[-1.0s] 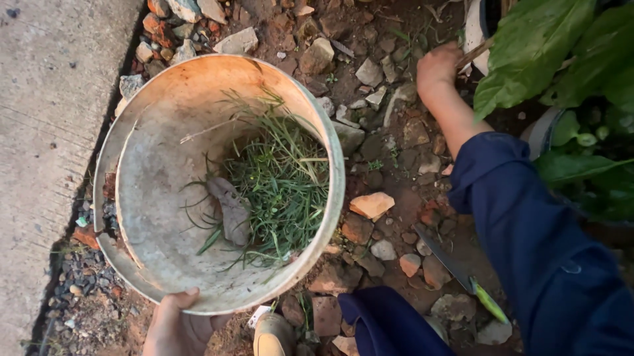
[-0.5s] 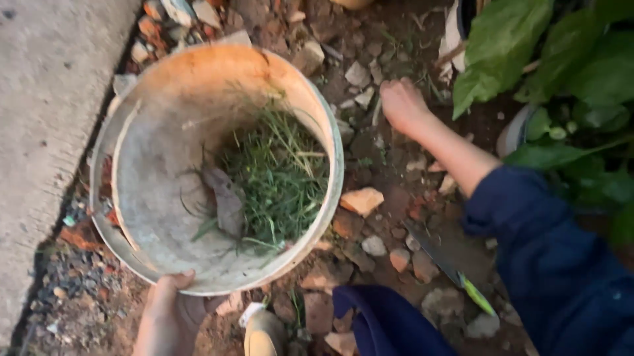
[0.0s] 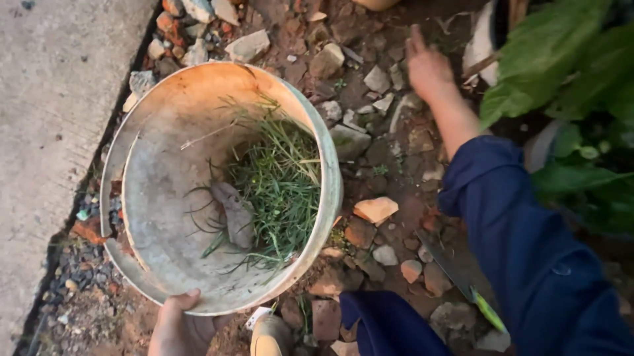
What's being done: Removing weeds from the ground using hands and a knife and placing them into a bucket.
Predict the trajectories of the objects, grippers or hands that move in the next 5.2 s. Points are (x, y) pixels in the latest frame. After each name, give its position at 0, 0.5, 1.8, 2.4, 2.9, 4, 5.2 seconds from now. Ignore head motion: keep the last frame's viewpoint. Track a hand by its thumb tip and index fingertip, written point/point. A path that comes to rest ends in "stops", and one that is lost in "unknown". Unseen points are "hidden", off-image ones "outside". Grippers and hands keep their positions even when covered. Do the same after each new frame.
orange plastic bucket with weeds: (221, 188) (219, 192) (212, 206) (275, 228) (226, 229) (209, 277) (209, 277)
knife with yellow-green handle: (466, 287) (466, 287) (466, 287) (466, 287) (466, 287) (448, 217) (392, 238)
small bunch of weeds: (403, 42) hidden (386, 92) hidden hidden hidden hidden
left hand: (193, 294)/(203, 264) (192, 294)/(199, 262) (188, 293)/(206, 266) (249, 284)/(233, 250) (205, 284)/(224, 259) (240, 254)/(240, 240) (284, 300)/(289, 296)
right hand: (416, 63)/(407, 42) (425, 77)/(426, 74) (383, 92)/(390, 87) (289, 186)/(277, 162) unknown

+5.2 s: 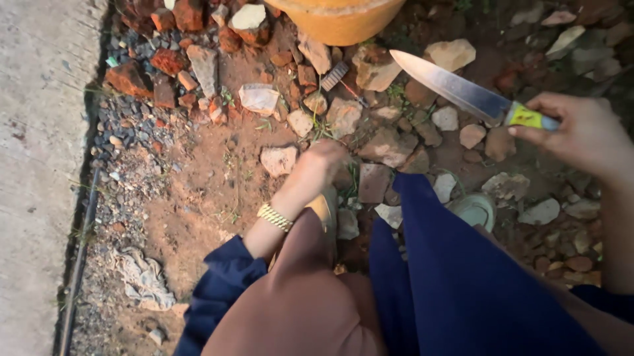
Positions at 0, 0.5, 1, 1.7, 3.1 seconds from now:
orange plastic bucket with weeds: (337, 16) (337, 16) (337, 16) (337, 16) outside
knife with yellow-green handle: (475, 96) (474, 99) (473, 102) (472, 98) (489, 56)
left hand: (333, 163)/(339, 160) (366, 184)/(361, 180) (365, 179)/(366, 175) (330, 133)/(327, 122) (208, 72)/(142, 62)
right hand: (515, 135)/(532, 116) (515, 136)/(526, 114) (511, 139)/(521, 120) (512, 134)/(522, 112) (497, 100)/(508, 80)

